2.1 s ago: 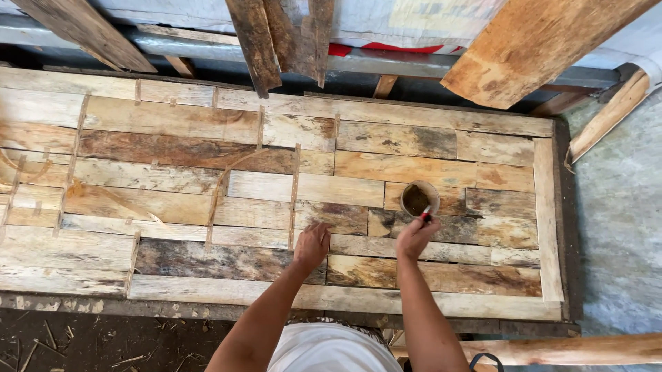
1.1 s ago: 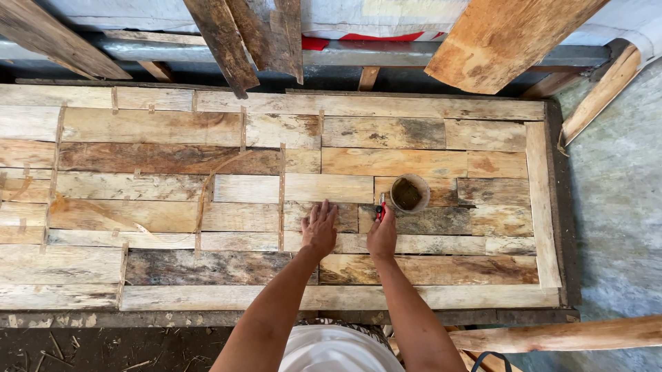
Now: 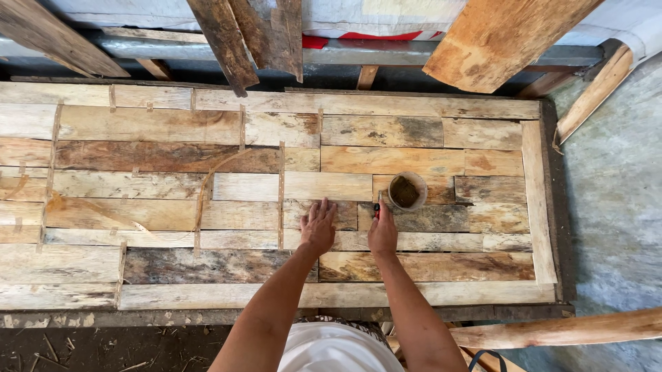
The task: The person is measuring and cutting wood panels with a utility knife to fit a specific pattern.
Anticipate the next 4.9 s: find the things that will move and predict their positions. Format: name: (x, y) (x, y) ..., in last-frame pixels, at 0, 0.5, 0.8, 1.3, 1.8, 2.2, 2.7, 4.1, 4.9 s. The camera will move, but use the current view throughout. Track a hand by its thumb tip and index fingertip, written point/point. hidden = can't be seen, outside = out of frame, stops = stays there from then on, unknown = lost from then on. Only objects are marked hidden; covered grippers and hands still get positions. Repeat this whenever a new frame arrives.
red utility knife: (378, 209) (375, 209) (374, 209) (357, 224) (310, 226) (303, 225) (308, 231) stops
long brown paper tape strip: (145, 228) (145, 228) (145, 228) (145, 228) (145, 228) (146, 236) (236, 228) (175, 242) (181, 237)
left hand: (332, 228)/(334, 203) (332, 228)/(334, 204) (331, 228)/(334, 205) (327, 228)/(329, 211) (250, 217)/(246, 223) (222, 213)/(207, 202) (291, 224)/(297, 219) (325, 260)/(326, 258) (310, 252)/(312, 247)
right hand: (376, 218)/(383, 199) (375, 219)/(379, 199) (376, 219)/(380, 200) (357, 232)/(360, 218) (313, 233)/(317, 227) (308, 223)/(314, 225) (313, 226)/(314, 225) (333, 263)/(334, 256) (323, 239)/(321, 244)

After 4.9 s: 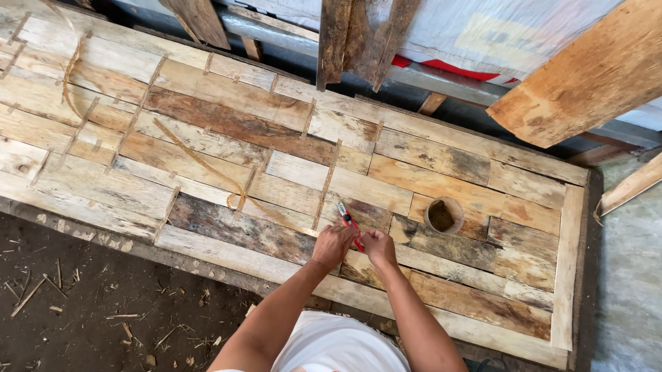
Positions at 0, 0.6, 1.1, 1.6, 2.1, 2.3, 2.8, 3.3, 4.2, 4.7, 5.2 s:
short brown paper tape piece: hidden (374, 211) (371, 209) (387, 217) (437, 222) (446, 218) (449, 217) (448, 216) (451, 218) (435, 225) (420, 233)
left hand: (353, 237)/(355, 233) (365, 230)/(365, 223) (374, 234)/(377, 231) (384, 236)/(382, 235) (426, 231)/(417, 236) (435, 227)/(426, 235) (439, 223)/(427, 237) (440, 224)/(422, 236) (439, 224)/(424, 236) (424, 230)/(411, 244) (406, 238)/(393, 252)
right hand: (362, 232)/(359, 237) (378, 219)/(371, 217) (396, 225)/(384, 219) (387, 230)/(384, 232) (451, 216)/(447, 212) (475, 213)/(473, 213) (438, 218)/(462, 224) (439, 218)/(462, 224) (437, 219)/(466, 225) (440, 220)/(465, 227) (442, 220)/(453, 228)

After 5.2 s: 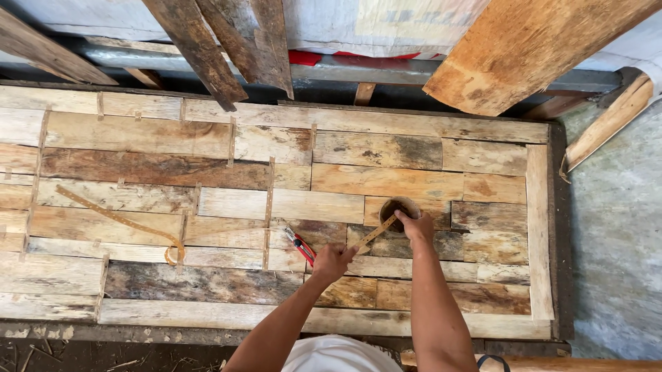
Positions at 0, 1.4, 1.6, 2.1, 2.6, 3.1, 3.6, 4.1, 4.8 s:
short brown paper tape piece: (374, 234) (319, 216) (313, 205) stops
left hand: (356, 247)/(347, 264) (318, 243)/(320, 249) (312, 232)/(316, 239) (304, 225)/(311, 231) (305, 224)/(312, 231) (306, 226)/(312, 233) (306, 227)/(312, 233) (286, 193)/(285, 192) (299, 173)/(288, 156)
right hand: (396, 212)/(411, 216) (328, 166)/(333, 165) (315, 158)/(320, 160) (312, 157)/(317, 158) (314, 158)/(318, 158) (318, 154)/(325, 153) (311, 162)/(325, 161) stops

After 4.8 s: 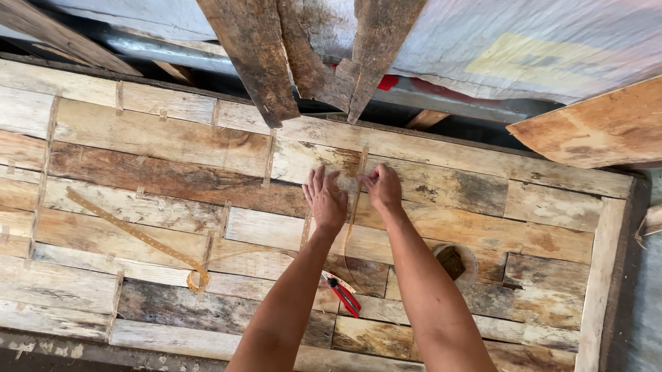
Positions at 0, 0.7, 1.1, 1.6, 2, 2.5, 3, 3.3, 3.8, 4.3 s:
left hand: (346, 192)/(336, 171) (350, 193)/(337, 170) (350, 193)/(337, 169) (349, 193)/(338, 169) (350, 192)/(341, 170) (350, 193)/(341, 169) (358, 194)/(340, 169) (359, 192)/(340, 168) (360, 193)/(340, 168) (361, 200)/(342, 167)
right hand: (357, 179)/(374, 179) (356, 184)/(373, 180) (354, 194)/(372, 178) (364, 187)/(374, 185) (336, 245)/(352, 246) (348, 263)/(346, 258) (338, 259)/(346, 260) (336, 259)/(352, 253) (350, 270)/(350, 258) (348, 272)/(351, 258)

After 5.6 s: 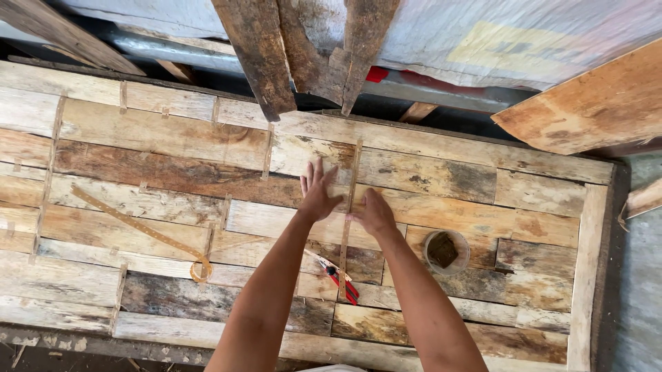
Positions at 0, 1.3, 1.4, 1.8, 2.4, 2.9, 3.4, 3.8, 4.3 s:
short brown paper tape piece: (345, 238) (347, 239) (349, 240) (356, 288) (351, 253) (351, 265) (360, 264) (335, 247) (326, 238)
left hand: (345, 206)/(336, 163) (350, 254)/(342, 257) (354, 253)/(346, 255) (364, 260)/(356, 260) (351, 265)/(347, 268) (350, 274)/(344, 276) (354, 277)/(350, 276) (334, 262)/(325, 261) (324, 254)/(316, 252)
right hand: (346, 216)/(365, 202) (342, 218)/(362, 203) (341, 218)/(362, 202) (342, 218)/(364, 197) (362, 227)/(356, 230) (360, 252)/(361, 251) (378, 240)/(379, 239) (340, 216)/(343, 215) (330, 212)/(336, 210)

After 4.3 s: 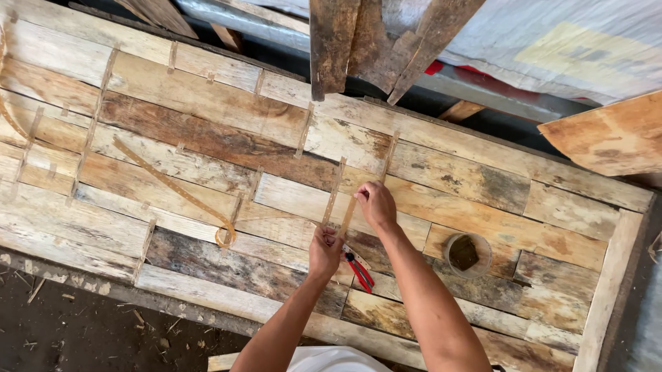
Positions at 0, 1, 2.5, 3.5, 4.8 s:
short brown paper tape piece: (346, 220) (346, 219) (330, 207) hidden hidden
left hand: (343, 236)/(335, 232) (343, 236)/(342, 238) (312, 229)/(309, 227) (366, 167)/(380, 151) (358, 193)/(366, 173)
right hand: (355, 195)/(361, 194) (350, 197)/(363, 193) (349, 189)/(362, 188) (346, 203)/(376, 170) (353, 212)/(374, 180)

